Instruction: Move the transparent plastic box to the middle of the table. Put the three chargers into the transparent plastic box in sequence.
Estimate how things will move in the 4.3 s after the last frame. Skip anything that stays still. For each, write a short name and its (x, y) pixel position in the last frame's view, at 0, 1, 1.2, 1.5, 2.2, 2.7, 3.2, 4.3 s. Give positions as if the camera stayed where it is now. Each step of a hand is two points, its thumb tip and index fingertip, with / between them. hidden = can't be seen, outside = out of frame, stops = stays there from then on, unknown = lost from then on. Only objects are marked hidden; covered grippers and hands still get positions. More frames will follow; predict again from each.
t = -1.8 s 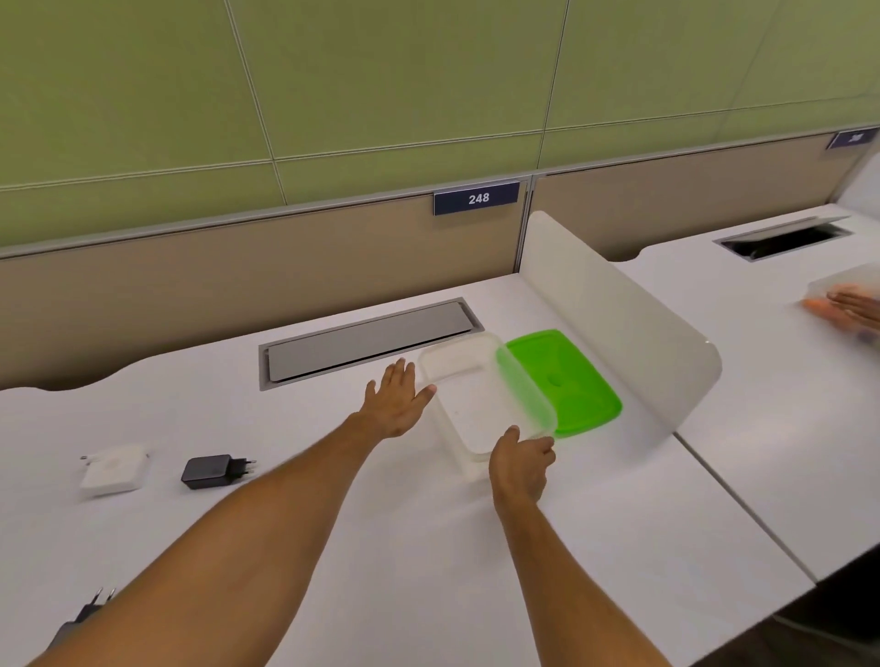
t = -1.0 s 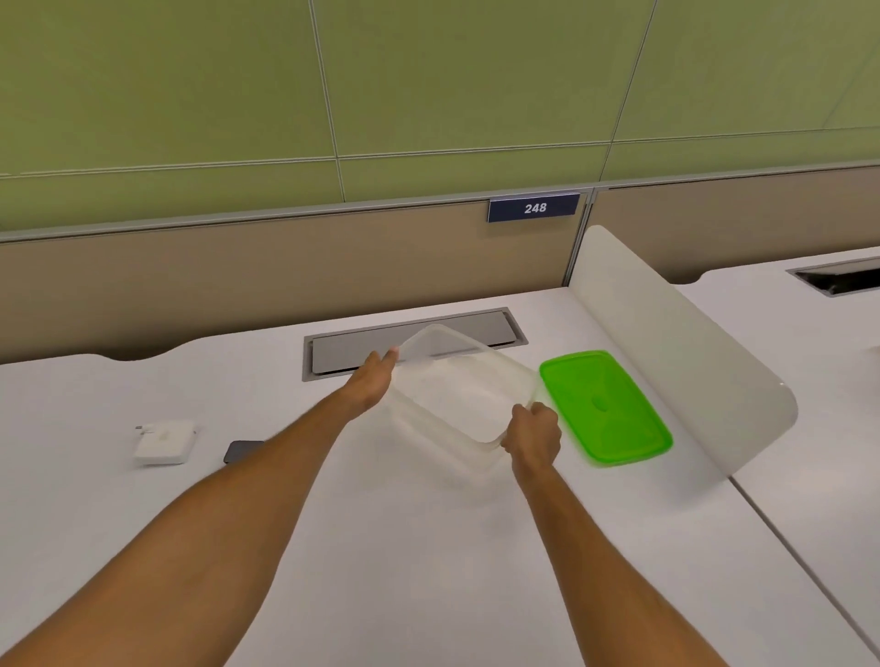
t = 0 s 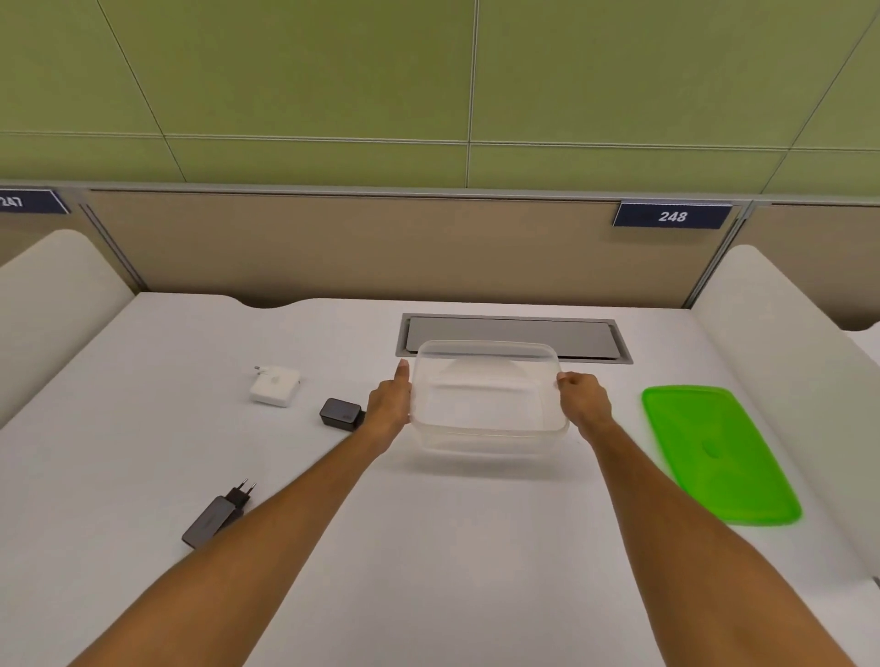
transparent plastic box: (488, 396) (484, 410) (482, 412) (474, 408) stops
short dark gray charger: (342, 414) (342, 414) (342, 414) (342, 414) (342, 414) (333, 412) (327, 408) (485, 382)
left hand: (401, 363)/(420, 394) (397, 388)/(415, 408) (380, 416)/(379, 414) (346, 465)/(321, 439) (345, 487)/(319, 456) stops
right hand: (564, 375)/(558, 384) (558, 387)/(555, 398) (556, 389)/(555, 400) (536, 360)/(542, 366) (351, 405)/(351, 393) (346, 422)/(348, 395) (337, 415)/(341, 397) (488, 395)/(495, 397)

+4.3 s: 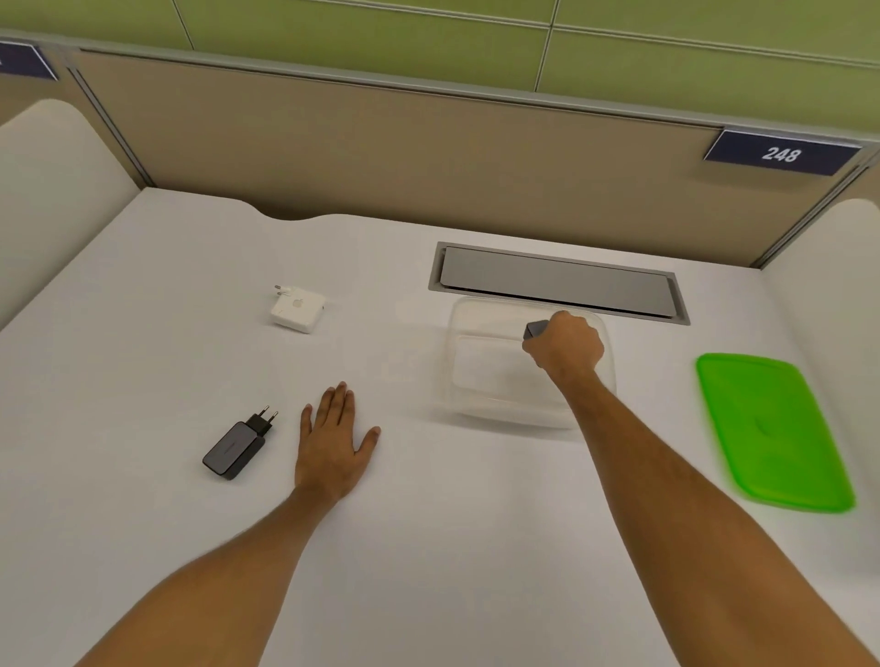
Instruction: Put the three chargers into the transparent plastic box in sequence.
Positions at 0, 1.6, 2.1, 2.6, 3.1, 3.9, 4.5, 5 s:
short dark gray charger: (536, 331) (544, 374) stops
long dark gray charger: (235, 447) (235, 447) (228, 457) (295, 329) (490, 314) (486, 390) stops
left hand: (371, 428)/(344, 392) (349, 422)/(339, 397) unknown
right hand: (536, 346)/(543, 349) (274, 421)/(254, 397) (259, 442)/(235, 431) (305, 347)/(314, 327) (488, 339)/(509, 335) (475, 364)/(490, 353) (346, 310)/(353, 290) (295, 333)/(311, 297)

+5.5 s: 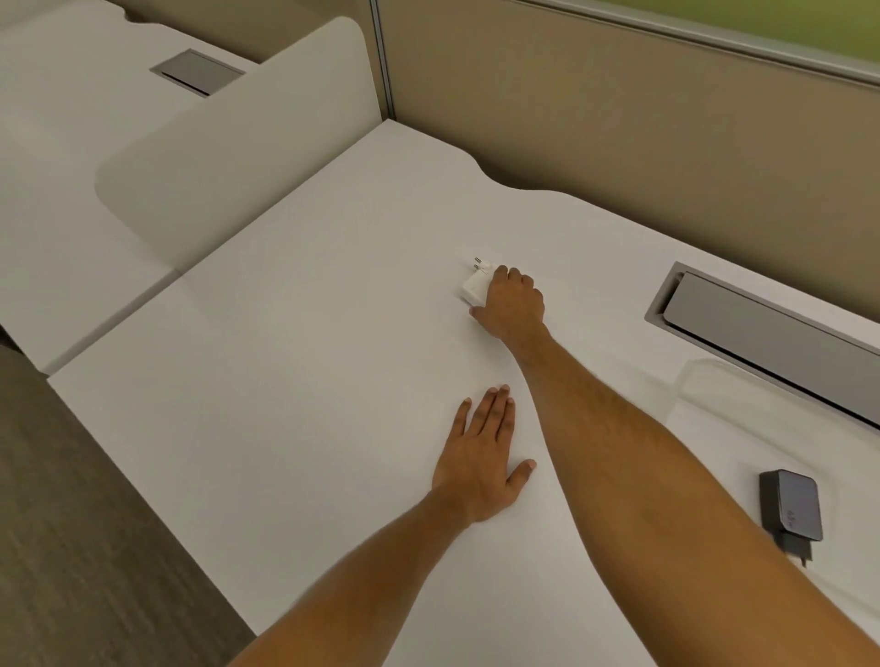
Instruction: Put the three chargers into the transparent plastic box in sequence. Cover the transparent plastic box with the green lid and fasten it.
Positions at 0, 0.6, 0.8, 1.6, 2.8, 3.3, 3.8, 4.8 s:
white square charger: (481, 286) (491, 297) (521, 280) (782, 387) (718, 444) stops
left hand: (532, 457)/(509, 396) (533, 457)/(508, 396) (531, 457)/(506, 397) (529, 458)/(506, 398) (528, 459)/(507, 398) (528, 459)/(506, 399) (528, 458)/(506, 399) (583, 438)/(561, 380)
right hand: (476, 307)/(505, 274) (497, 323)/(518, 282) (522, 314)/(548, 263) (768, 435)/(810, 392) (728, 480)/(742, 419) (861, 491)/outside outside outside

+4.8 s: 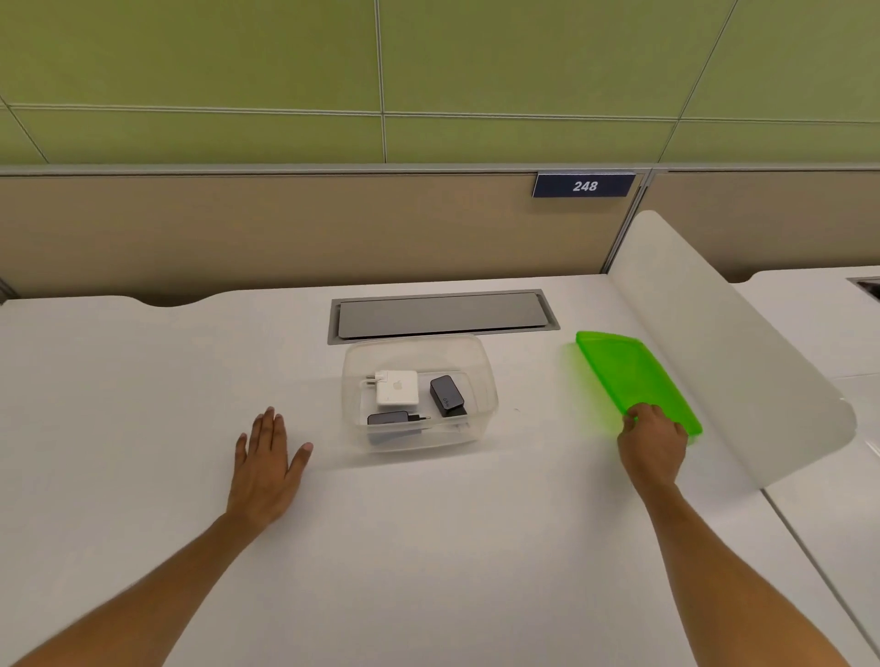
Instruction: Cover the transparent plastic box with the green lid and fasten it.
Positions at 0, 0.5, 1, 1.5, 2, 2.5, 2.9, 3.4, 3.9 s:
green plastic lid: (637, 381) (561, 319) (461, 316) (414, 349) (424, 375) (423, 379) stops
left hand: (304, 440)/(274, 415) (326, 392)/(298, 361) (349, 361)/(328, 342) (327, 360)/(328, 356) (354, 386)/(337, 378) (364, 401)/(347, 380) (342, 374)/(345, 375) (353, 341)/(355, 346) (357, 344)/(357, 343)
right hand: (637, 421)/(633, 418) (631, 293)/(624, 289) (540, 245)/(529, 252) (471, 294)/(478, 300) (469, 344)/(482, 328) (468, 346)/(478, 330) (470, 349)/(481, 333) (469, 345)/(483, 331) (472, 334)/(482, 337)

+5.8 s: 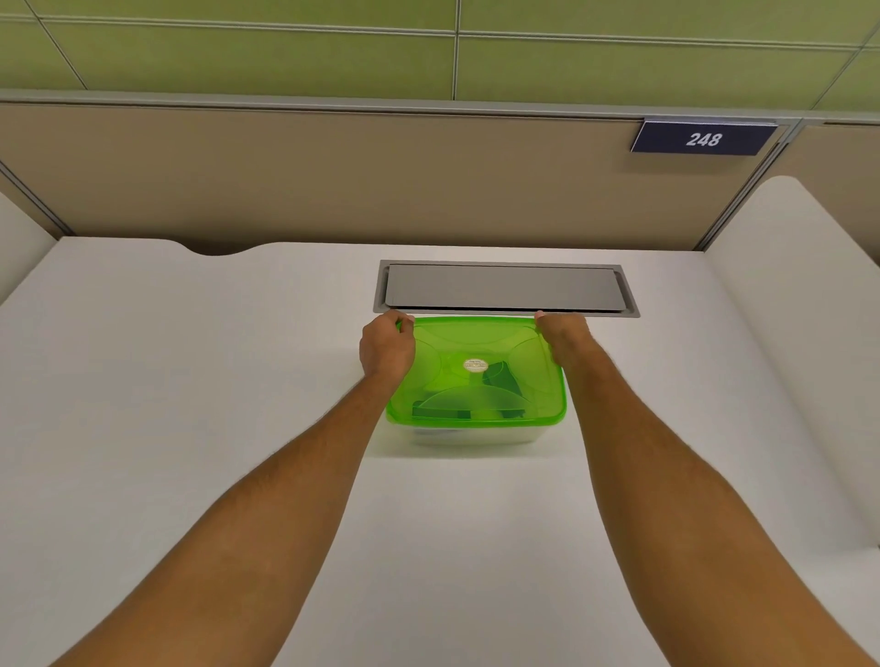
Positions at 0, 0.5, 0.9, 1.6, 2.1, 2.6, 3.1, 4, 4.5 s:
left hand: (401, 319)/(410, 322) (410, 327)/(397, 329) (407, 399)/(396, 418) (406, 410)/(394, 418) (403, 407)/(395, 420) (400, 386)/(395, 414) (374, 359)/(383, 392) (383, 369)/(380, 394) (383, 367)/(384, 387)
right hand: (539, 317)/(543, 318) (540, 319)/(556, 348) (541, 356)/(562, 377) (452, 371)/(476, 333) (401, 386)/(392, 355) (415, 370)/(418, 347) (424, 373)/(430, 352) (555, 362)/(562, 385) (554, 352)/(560, 375)

